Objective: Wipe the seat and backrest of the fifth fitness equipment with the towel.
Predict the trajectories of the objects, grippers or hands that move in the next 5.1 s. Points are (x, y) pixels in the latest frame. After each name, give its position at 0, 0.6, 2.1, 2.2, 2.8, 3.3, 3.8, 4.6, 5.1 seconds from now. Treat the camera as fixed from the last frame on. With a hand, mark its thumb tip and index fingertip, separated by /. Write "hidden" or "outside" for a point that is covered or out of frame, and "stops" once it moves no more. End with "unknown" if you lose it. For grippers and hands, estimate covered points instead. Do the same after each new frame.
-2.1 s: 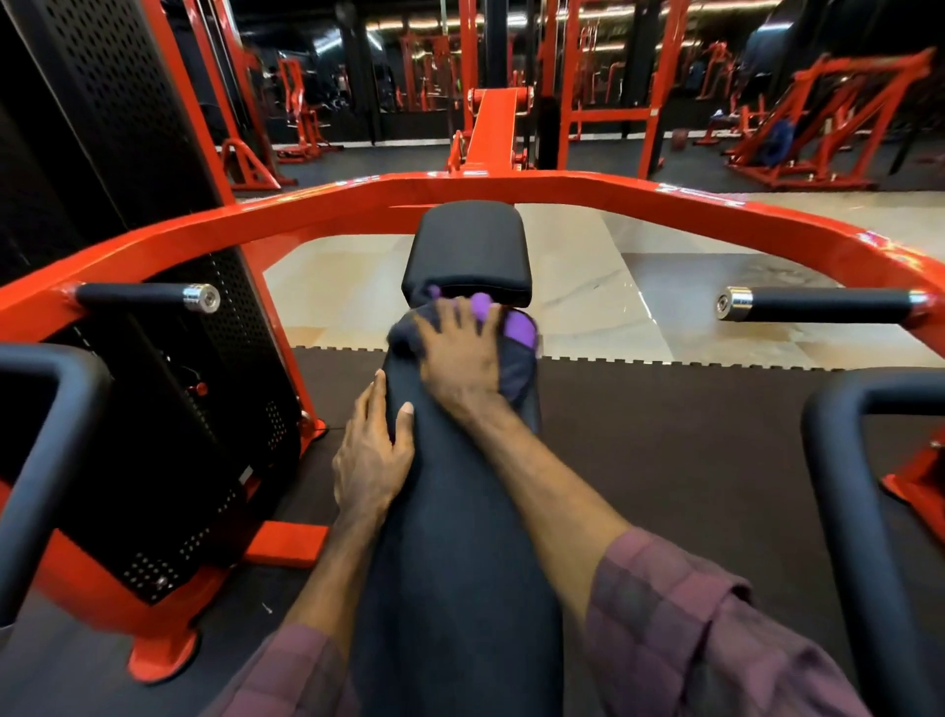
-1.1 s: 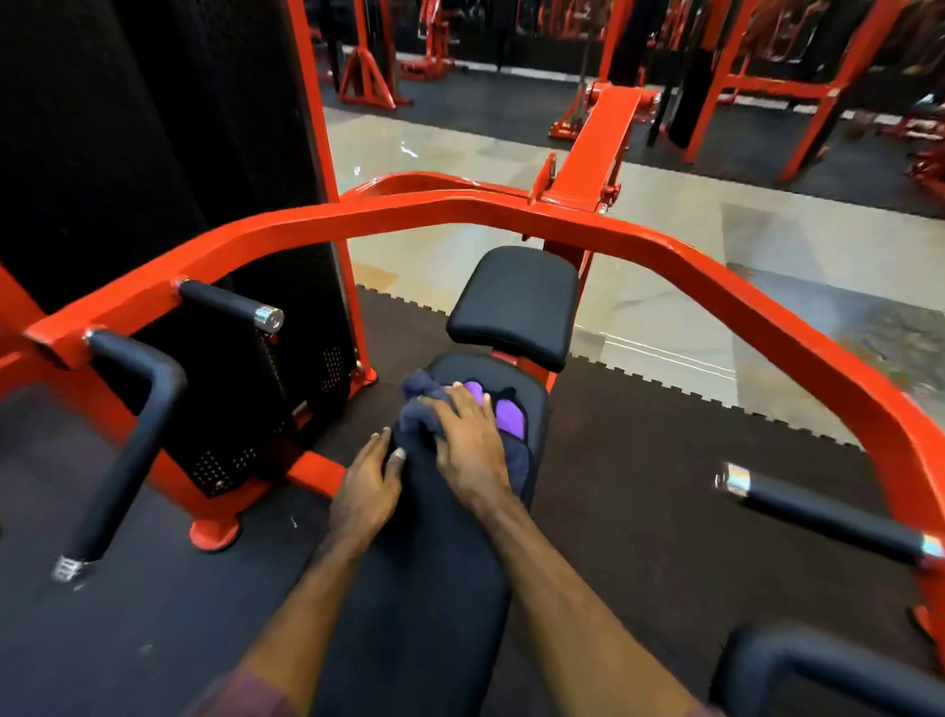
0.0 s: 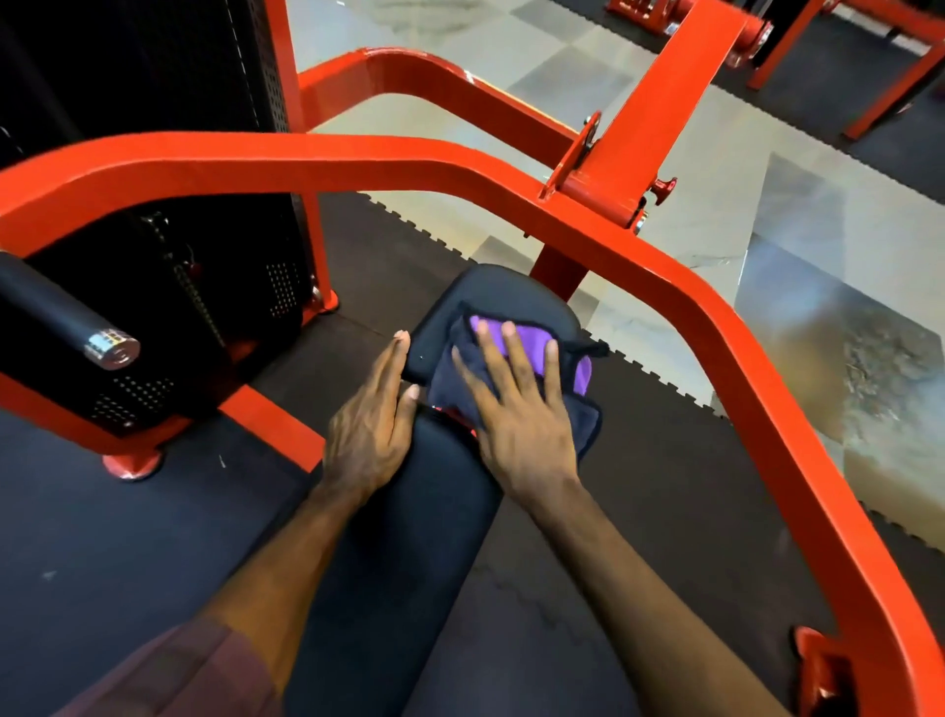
dark grey and purple towel: (517, 377) (527, 312) (468, 354) (464, 356) (497, 369) (522, 401) (559, 325) (475, 309) (474, 307)
left hand: (411, 388)/(398, 336) (407, 390)/(395, 339) (372, 415)/(373, 393) stops
right hand: (480, 405)/(471, 347) (513, 347)/(513, 287) (429, 405)/(382, 377) (427, 400)/(381, 374) (465, 416)/(429, 391) (518, 450)/(519, 384) (547, 319)/(572, 285) (372, 345)/(405, 326) (380, 358)/(400, 333)

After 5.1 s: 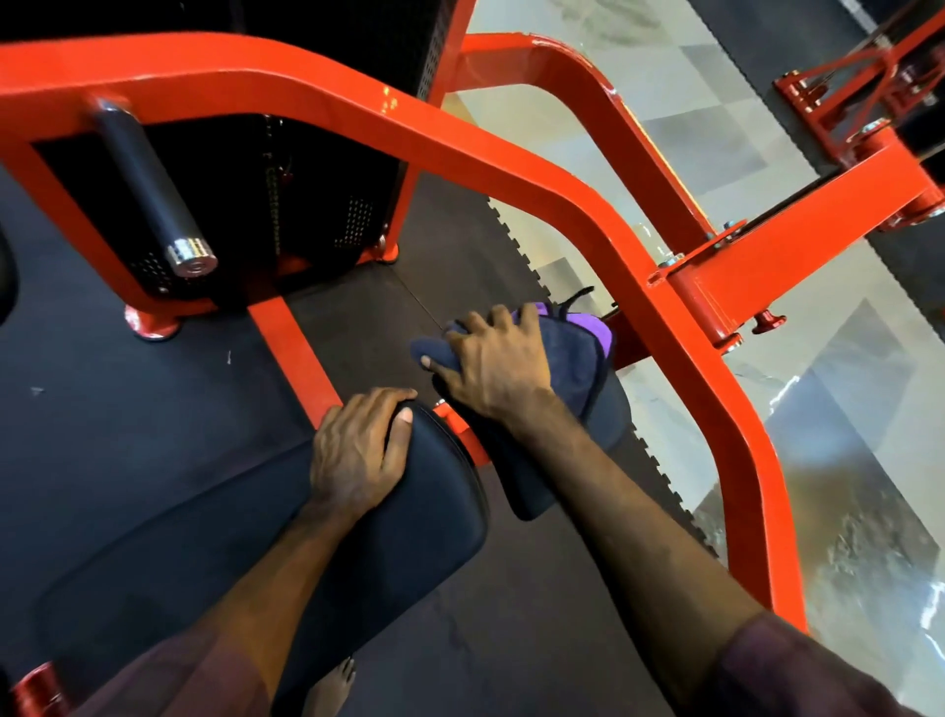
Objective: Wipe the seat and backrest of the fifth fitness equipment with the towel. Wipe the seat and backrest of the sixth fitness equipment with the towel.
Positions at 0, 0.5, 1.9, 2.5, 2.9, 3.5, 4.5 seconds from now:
dark grey and purple towel: (539, 358) (524, 438) outside hidden hidden hidden hidden
left hand: (399, 412)/(406, 399) (370, 441)/(371, 406) unknown
right hand: (429, 366)/(456, 346) (465, 473)/(448, 418) unknown

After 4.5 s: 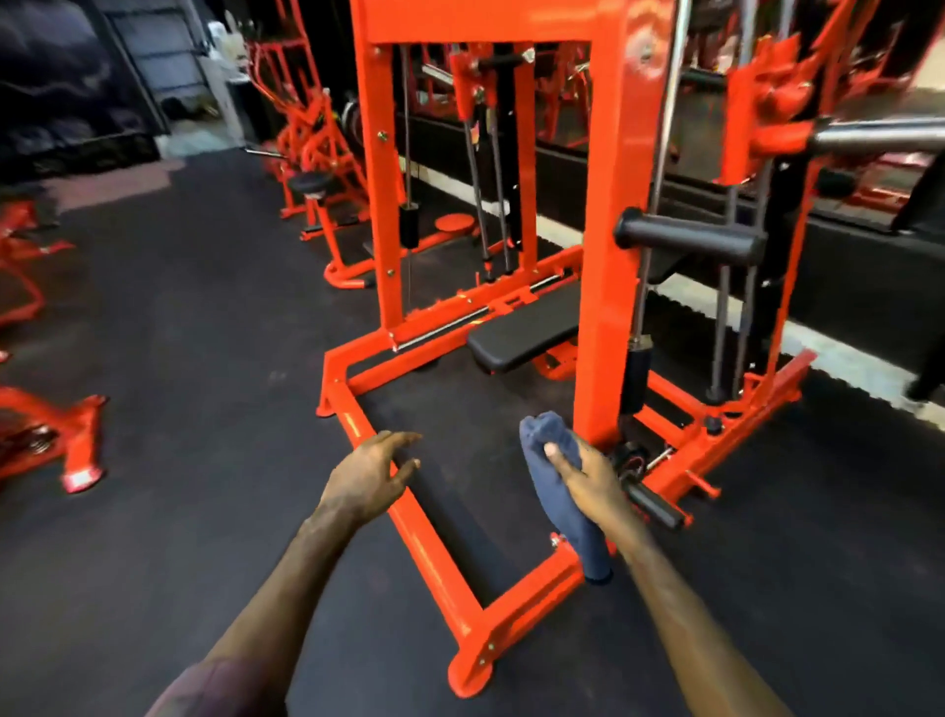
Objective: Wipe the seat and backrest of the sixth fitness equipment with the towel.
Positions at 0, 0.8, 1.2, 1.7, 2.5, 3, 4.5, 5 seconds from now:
dark grey and purple towel: (561, 495) (458, 308) (499, 312) (503, 340) (520, 337) (521, 331) (511, 327) (500, 332)
left hand: (415, 464)/(419, 438) (390, 309)/(395, 303) (419, 320)/(423, 313) (471, 331)/(470, 326) (483, 326)/(484, 322) (483, 326)/(483, 323) (482, 328)/(481, 324) (469, 335)/(469, 332)
right hand: (547, 453)/(546, 457) (458, 289)/(465, 290) (504, 303)/(505, 294) (490, 344)/(498, 335) (515, 343)/(518, 331) (513, 336)/(519, 325) (504, 337)/(505, 323) (492, 342)/(488, 326)

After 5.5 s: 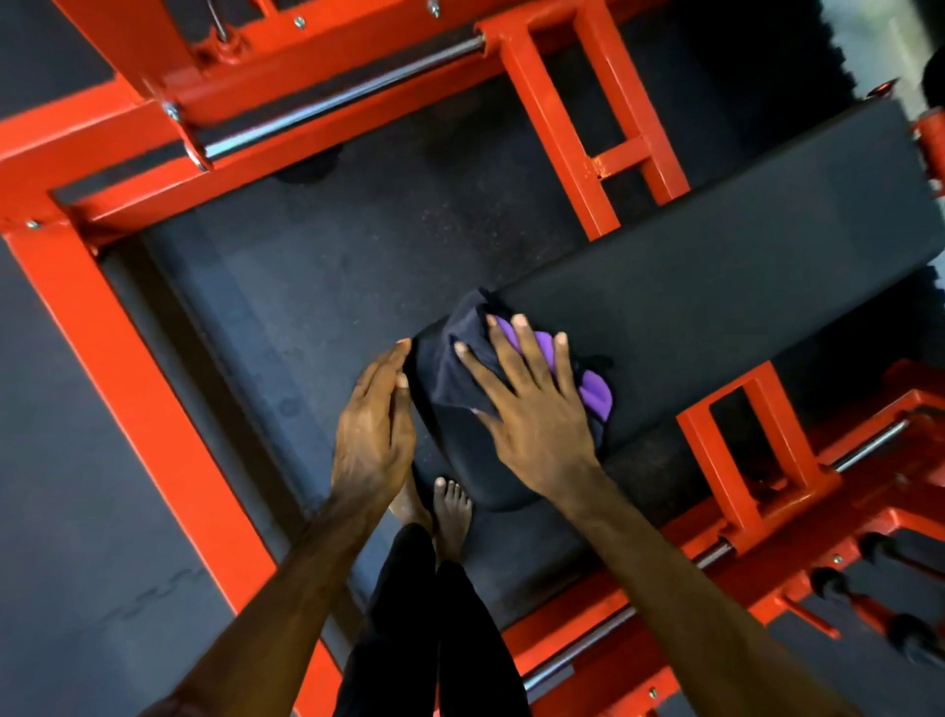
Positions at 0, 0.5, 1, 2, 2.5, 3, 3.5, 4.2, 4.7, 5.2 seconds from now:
dark grey and purple towel: (514, 373) (591, 336) (636, 309) (660, 337) (678, 327) (678, 334) (704, 318) (687, 350) (700, 326) (700, 296)
left hand: (398, 377)/(403, 346) (472, 323)/(468, 288) (517, 297)/(508, 262) (522, 298)/(513, 269) (548, 274)/(526, 277) (592, 259)/(585, 230) (591, 258)/(584, 231) (607, 257)/(600, 222) (611, 253)/(615, 214) (609, 249)/(616, 213)
right hand: (491, 391)/(482, 330) (560, 355)/(568, 299) (602, 304)/(621, 255) (630, 356)/(649, 304) (646, 341)/(673, 290) (640, 350)/(668, 299) (675, 326)/(706, 283) (673, 382)/(695, 331) (682, 364)/(695, 305) (666, 314)/(669, 254)

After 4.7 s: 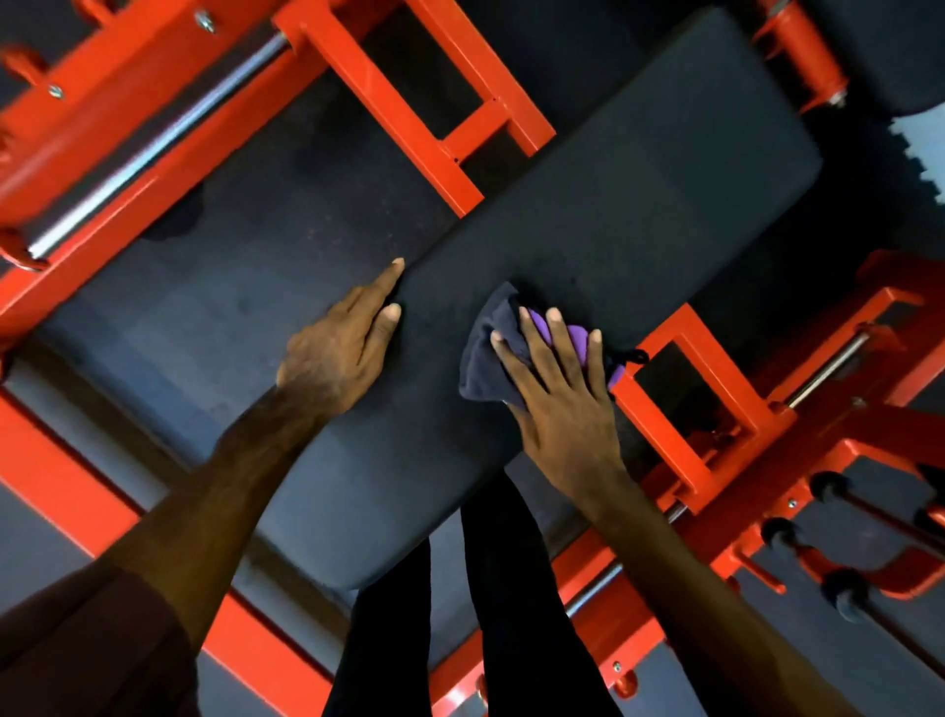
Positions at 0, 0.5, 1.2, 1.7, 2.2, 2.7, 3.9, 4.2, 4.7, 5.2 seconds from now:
dark grey and purple towel: (524, 352) (511, 324) (483, 245) (508, 237) (546, 257) (603, 290) (661, 235) (680, 222) (682, 200) (635, 166)
left hand: (390, 307)/(390, 257) (388, 304)/(391, 257) (380, 308)/(385, 282) (382, 307)/(388, 268) (436, 268)/(432, 233) (474, 238)/(468, 196) (528, 197)/(525, 145) (529, 198)/(527, 148) (527, 196)/(523, 146) (525, 195)/(518, 156)
right hand: (518, 394)/(509, 334) (482, 349)/(460, 289) (431, 263)/(426, 208) (464, 264)/(455, 203) (512, 278)/(508, 214) (583, 315)/(588, 256) (617, 261)/(640, 202) (657, 250)/(682, 193) (626, 211)/(650, 146) (579, 172)/(593, 105)

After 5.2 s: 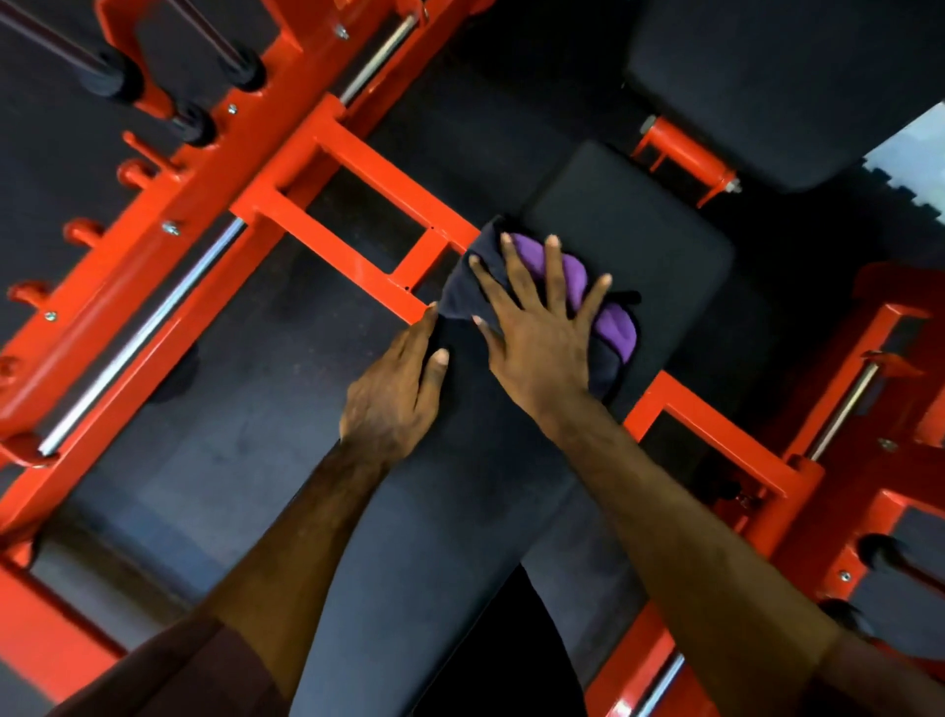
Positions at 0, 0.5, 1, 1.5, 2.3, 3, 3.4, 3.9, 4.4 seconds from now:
dark grey and purple towel: (537, 302) (523, 289) (519, 285) (545, 279) (601, 253) (664, 281) (684, 277) (688, 238) (648, 185)
left hand: (437, 352)/(428, 312) (433, 354)/(429, 322) (434, 352)/(428, 314) (454, 332)/(444, 291) (483, 296)/(472, 255) (511, 264)/(497, 223) (517, 252)/(502, 213) stops
right hand: (486, 317)/(483, 259) (475, 316)/(463, 261) (484, 313)/(463, 266) (524, 304)/(507, 254) (561, 283)/(563, 225) (645, 313)/(664, 258) (666, 307)/(687, 254) (668, 236)/(684, 189) (604, 189)/(622, 135)

